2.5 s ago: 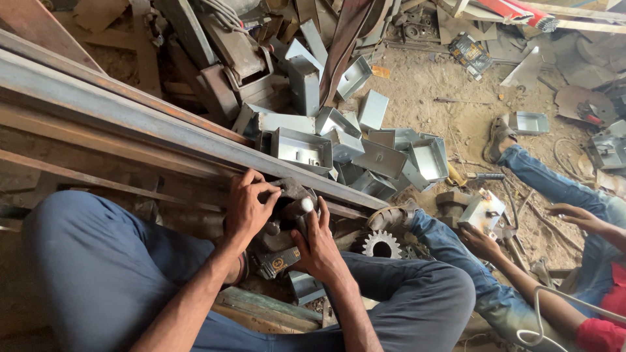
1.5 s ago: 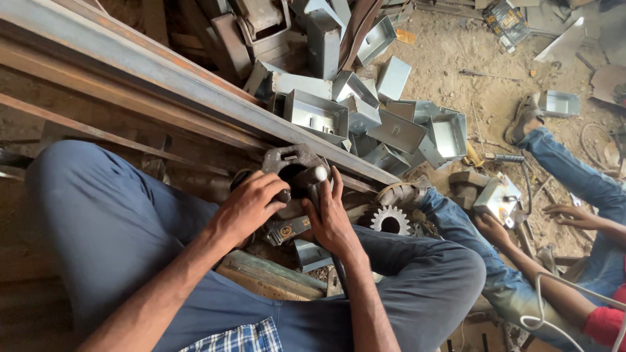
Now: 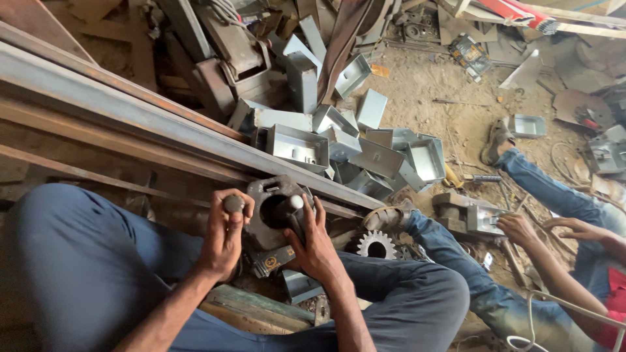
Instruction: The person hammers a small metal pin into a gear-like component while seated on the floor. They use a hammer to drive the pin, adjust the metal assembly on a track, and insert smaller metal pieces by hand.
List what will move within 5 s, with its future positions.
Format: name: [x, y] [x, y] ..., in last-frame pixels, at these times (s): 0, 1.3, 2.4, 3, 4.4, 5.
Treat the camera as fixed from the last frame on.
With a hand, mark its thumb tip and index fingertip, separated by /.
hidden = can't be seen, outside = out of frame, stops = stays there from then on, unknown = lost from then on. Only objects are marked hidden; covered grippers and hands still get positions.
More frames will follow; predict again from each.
steel hammer: [296, 215] [293, 214] [293, 214] [315, 207] [342, 190] [309, 213]
steel punch with mushroomed head: [233, 208] [279, 153] [284, 160] [287, 172] [283, 179] [280, 176]
left hand: [241, 213]/[245, 204] [287, 170]/[277, 158] [290, 177]/[283, 162] [293, 182]/[287, 166] stops
right hand: [288, 233]/[305, 195] [288, 232]/[302, 198] [287, 230]/[301, 196] [318, 228]/[321, 219] [335, 214]/[352, 184] [312, 238]/[316, 209]

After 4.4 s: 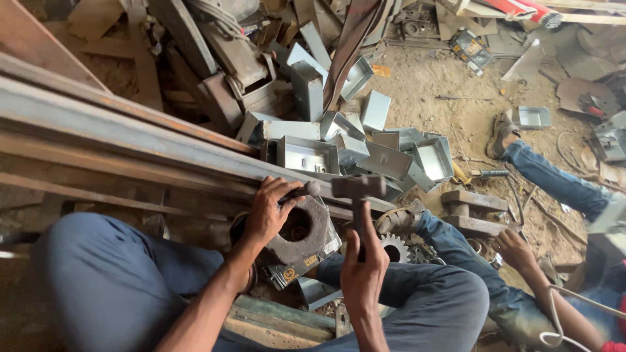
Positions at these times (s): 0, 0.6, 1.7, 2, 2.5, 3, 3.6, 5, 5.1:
steel hammer: [359, 205] [324, 225] [319, 232] [318, 231] [320, 230] [319, 229] [315, 222] stops
steel punch with mushroomed head: [297, 194] [294, 191] [296, 187] [300, 192] [294, 187] [295, 186] [271, 169] [293, 175] [293, 175]
left hand: [303, 198]/[299, 183] [303, 195]/[297, 182] [303, 195]/[296, 180] [304, 198]/[299, 185] [301, 193]/[296, 181] [299, 193]/[294, 183] [287, 177]/[282, 170] [302, 188]/[295, 175] [301, 188]/[295, 176]
right hand: [352, 229]/[368, 200] [328, 250]/[331, 222] [319, 251]/[321, 223] [318, 250]/[320, 222] [319, 249]/[322, 221] [319, 250]/[321, 222] [320, 243]/[321, 215] stops

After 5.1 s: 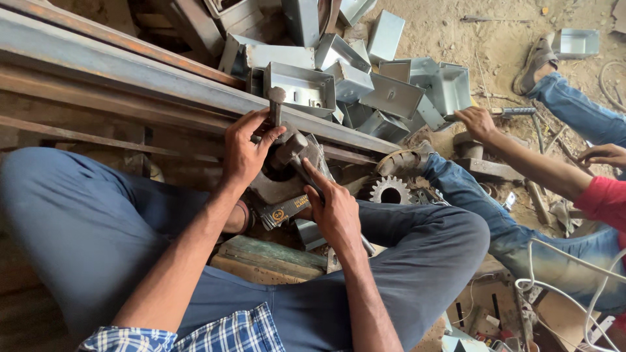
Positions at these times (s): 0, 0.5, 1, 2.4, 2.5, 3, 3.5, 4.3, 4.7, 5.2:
steel hammer: [299, 166] [299, 165] [317, 169] [346, 137] [349, 140] [333, 138] [336, 145] [348, 157] [338, 146] [319, 133]
steel punch with mushroomed head: [276, 112] [279, 117] [282, 127] [280, 131] [284, 132] [284, 133] [281, 135] [264, 116] [270, 127] [275, 127]
right hand: [306, 188]/[306, 157] [304, 188]/[304, 157] [320, 193]/[325, 162] [344, 167]/[356, 130] [345, 172]/[357, 134] [334, 173]/[341, 136] [332, 172]/[344, 141] [343, 180]/[360, 153] [335, 173]/[354, 139] [326, 165]/[332, 129]

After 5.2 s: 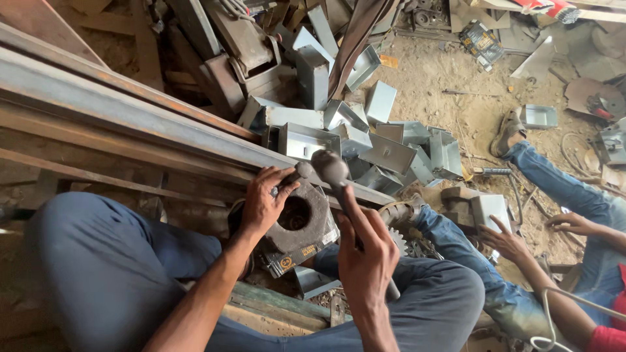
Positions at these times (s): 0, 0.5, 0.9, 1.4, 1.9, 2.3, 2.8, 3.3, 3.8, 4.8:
steel hammer: [339, 190] [351, 190] [341, 208] [366, 212] [360, 214] [359, 212] [354, 221] [349, 219] [347, 219] [343, 220]
steel punch with mushroomed head: [291, 178] [289, 176] [288, 179] [269, 158] [276, 157] [286, 159] [287, 184] [297, 189] [309, 196] [295, 182]
left hand: [298, 183]/[292, 170] [298, 182]/[291, 169] [296, 181]/[289, 168] [283, 169]/[276, 156] [287, 173]/[282, 151] [290, 174]/[287, 153] [295, 190]/[287, 175] [295, 196]/[295, 180] [296, 199]/[303, 186] [296, 190]/[293, 176]
right hand: [344, 218]/[351, 188] [351, 216]/[362, 188] [335, 234]/[353, 210] [357, 235]/[373, 214] [352, 235]/[367, 215] [351, 235]/[366, 215] [348, 241]/[363, 220] [344, 243]/[359, 221] [342, 240]/[356, 220] [339, 242]/[353, 220]

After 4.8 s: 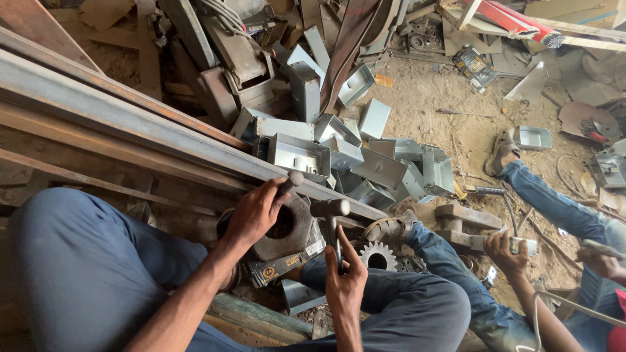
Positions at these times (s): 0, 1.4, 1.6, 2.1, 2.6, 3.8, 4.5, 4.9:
steel hammer: [332, 226] [307, 236] [306, 237] [309, 229] [307, 228] [335, 218] [309, 188] [316, 192]
steel punch with mushroomed head: [286, 188] [278, 184] [275, 177] [288, 162] [287, 163] [285, 188] [278, 186] [278, 188]
left hand: [287, 196]/[285, 182] [284, 187]/[278, 178] [284, 183]/[279, 172] [294, 174]/[292, 159] [291, 177]/[289, 161] [296, 192]/[290, 179] [291, 190]/[289, 177] [290, 190]/[287, 177]
right hand: [327, 247]/[342, 227] [305, 257]/[313, 244] [302, 259]/[312, 245] [308, 250]/[316, 236] [305, 250]/[312, 237] [327, 234]/[324, 234] [310, 210]/[316, 214] [313, 216]/[317, 223]

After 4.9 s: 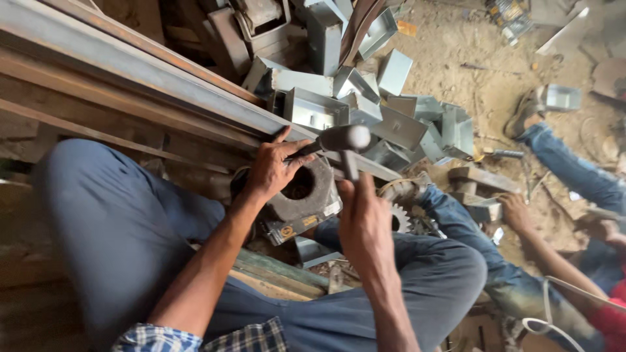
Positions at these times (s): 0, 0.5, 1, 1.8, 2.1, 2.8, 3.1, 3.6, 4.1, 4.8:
steel hammer: [347, 158] [367, 163] [340, 164] [338, 174] [421, 186] [320, 171] [465, 196] [476, 190] [485, 174] [344, 153]
steel punch with mushroomed head: [302, 152] [288, 150] [284, 151] [293, 154] [292, 154] [282, 154] [291, 152] [294, 155] [295, 152] [296, 149]
left hand: [314, 154]/[312, 140] [304, 151]/[300, 137] [301, 149]/[293, 142] [303, 154]/[299, 139] stops
right hand: [344, 185]/[345, 191] [369, 180]/[355, 196] [342, 171]/[331, 187] [335, 188]/[328, 199] [353, 187]/[358, 183] [318, 192]/[323, 193] [361, 192]/[359, 181] [375, 190]/[371, 178] [424, 188]/[407, 188] [337, 186]/[339, 173]

